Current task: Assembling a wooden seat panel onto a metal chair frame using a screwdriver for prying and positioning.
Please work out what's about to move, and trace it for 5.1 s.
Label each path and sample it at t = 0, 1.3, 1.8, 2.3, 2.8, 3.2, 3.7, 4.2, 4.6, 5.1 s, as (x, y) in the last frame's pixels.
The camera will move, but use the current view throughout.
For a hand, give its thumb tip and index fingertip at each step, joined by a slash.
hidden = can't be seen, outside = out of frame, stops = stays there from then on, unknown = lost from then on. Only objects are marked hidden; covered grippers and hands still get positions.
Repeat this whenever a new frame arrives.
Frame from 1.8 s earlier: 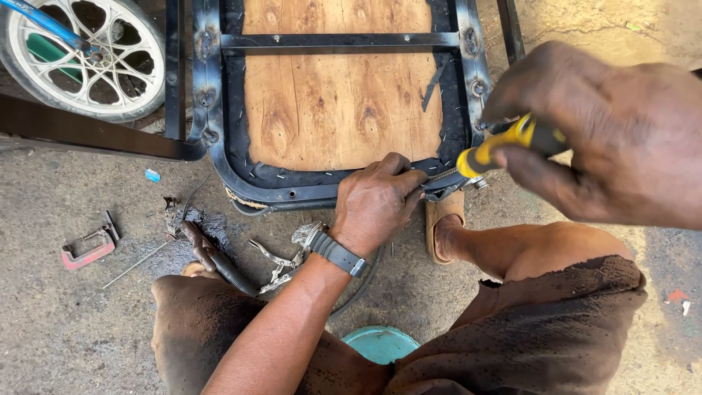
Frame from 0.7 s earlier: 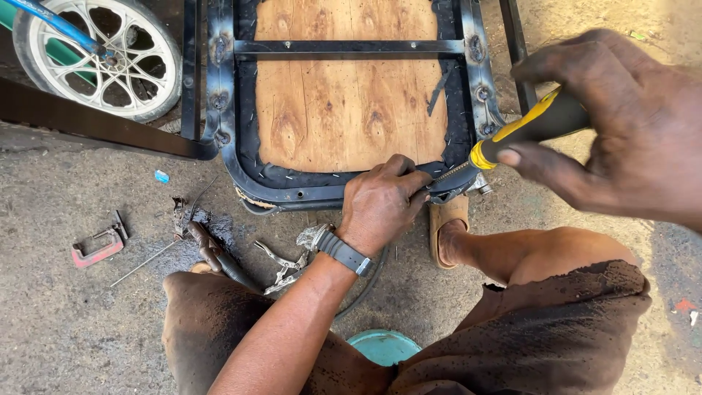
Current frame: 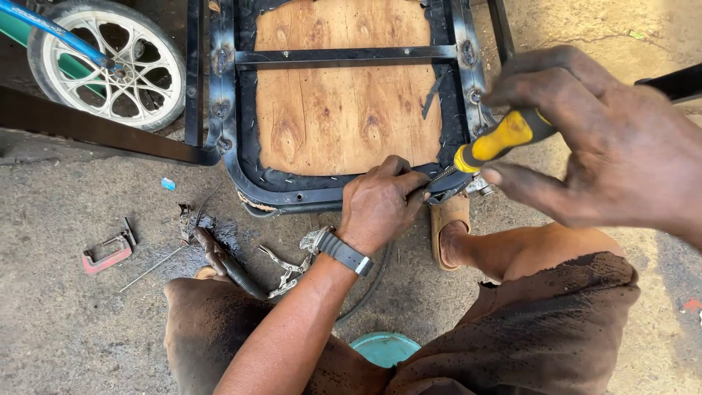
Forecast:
yellow and black screwdriver: (496, 140) (493, 146) (484, 147) (594, 176) (547, 269) (527, 272) (521, 270) stops
left hand: (426, 193)/(423, 181) (424, 194)/(421, 181) (430, 192)/(415, 183) (429, 180)/(416, 172) (409, 180)/(419, 165) (428, 184)/(423, 170) (432, 183)/(414, 187) (428, 179)/(418, 175) (428, 180)/(418, 182) (423, 163)/(413, 165)
right hand: (493, 176)/(494, 104) (488, 155)/(482, 75) (499, 165)/(464, 112) (627, 169)/(632, 99) (583, 255)/(606, 239) (560, 256)/(575, 245) (552, 257)/(570, 244) (549, 257)/(567, 245) (545, 259)/(562, 246) (543, 258)/(560, 246)

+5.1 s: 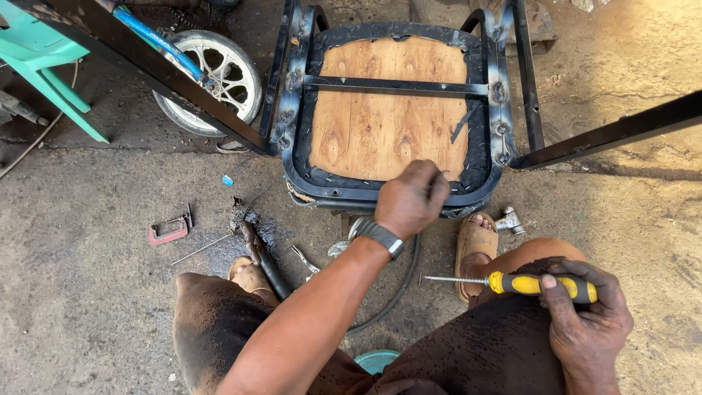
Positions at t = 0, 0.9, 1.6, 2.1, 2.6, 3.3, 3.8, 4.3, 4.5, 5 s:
yellow and black screwdriver: (522, 284) (384, 21) (448, 83) (466, 117) (465, 104) (466, 103) (470, 103) stops
left hand: (443, 177)/(436, 179) (314, 206)/(319, 218) (332, 92)/(341, 86) (339, 94)/(339, 77) (339, 86)/(339, 79) (339, 84)/(338, 95) (339, 85)/(338, 91) (338, 81)/(335, 82) (336, 84)/(336, 76) (341, 87)/(336, 85)
right hand: (547, 277)/(566, 268) outside (455, 74)/(482, 53) (475, 112)/(501, 97) (473, 93)/(499, 77) (480, 89)/(508, 69) (483, 87)/(509, 71) (485, 88)/(511, 71) stops

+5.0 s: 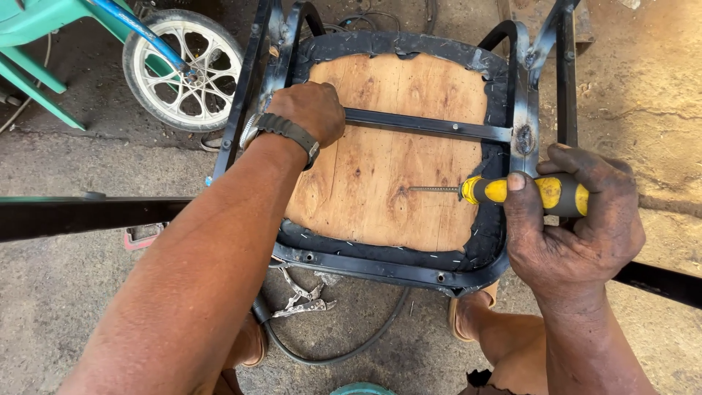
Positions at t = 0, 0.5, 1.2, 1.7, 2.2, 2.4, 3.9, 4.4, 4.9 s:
yellow and black screwdriver: (496, 191) (498, 190) (482, 199) (472, 165) (374, 71) (364, 68) (321, 35) (321, 27) (321, 36)
left hand: (331, 113)/(326, 106) (329, 106)/(327, 90) (330, 106)/(321, 97) (337, 102)/(319, 99) (339, 115)/(336, 106) stops
right hand: (518, 174)/(562, 155) (520, 172)/(563, 154) (496, 188)/(540, 169) (489, 156)/(572, 124) (388, 53)/outside (378, 47)/outside (311, 4)/(339, 24) (303, 13)/(333, 8) (296, 7)/outside

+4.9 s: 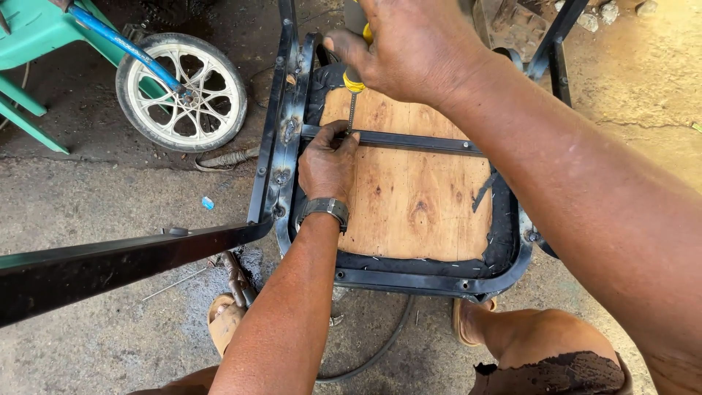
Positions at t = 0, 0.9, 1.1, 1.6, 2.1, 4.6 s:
yellow and black screwdriver: (355, 70) (511, 249) (518, 255) (521, 268) (517, 271) (546, 260)
left hand: (355, 135)/(349, 128) (351, 125)/(334, 118) (334, 136)/(337, 105) (337, 131)/(333, 120) (363, 116)/(336, 133) (301, 265)/(307, 263)
right hand: (334, 45)/(352, 17) (525, 233)/(552, 221) (535, 241)/(562, 232) (542, 257)/(573, 247) (541, 260)/(576, 250) (595, 269)/(591, 283)

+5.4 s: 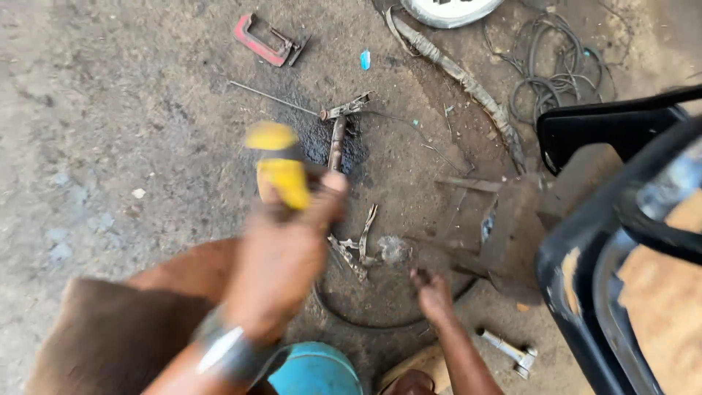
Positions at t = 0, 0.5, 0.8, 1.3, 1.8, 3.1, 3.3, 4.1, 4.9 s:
yellow and black screwdriver: (281, 170) (295, 294) (299, 332) (310, 161) (303, 171) outside outside outside outside
left hand: (351, 186)/(347, 197) (281, 187)/(259, 181) (293, 184)/(278, 192) (325, 109)/(303, 113) outside outside outside outside outside
right hand: (419, 264)/(420, 262) (427, 274)/(431, 277) (426, 274)/(431, 272) (429, 250)/(445, 246) (420, 274)/(432, 266) outside outside outside outside

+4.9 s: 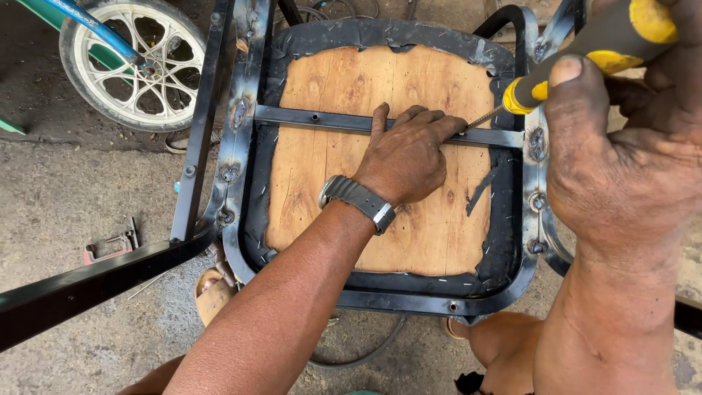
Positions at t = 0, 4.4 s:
left hand: (432, 153)/(462, 128) (469, 140)/(468, 120)
right hand: (572, 64)/outside (620, 6)/(640, 26)

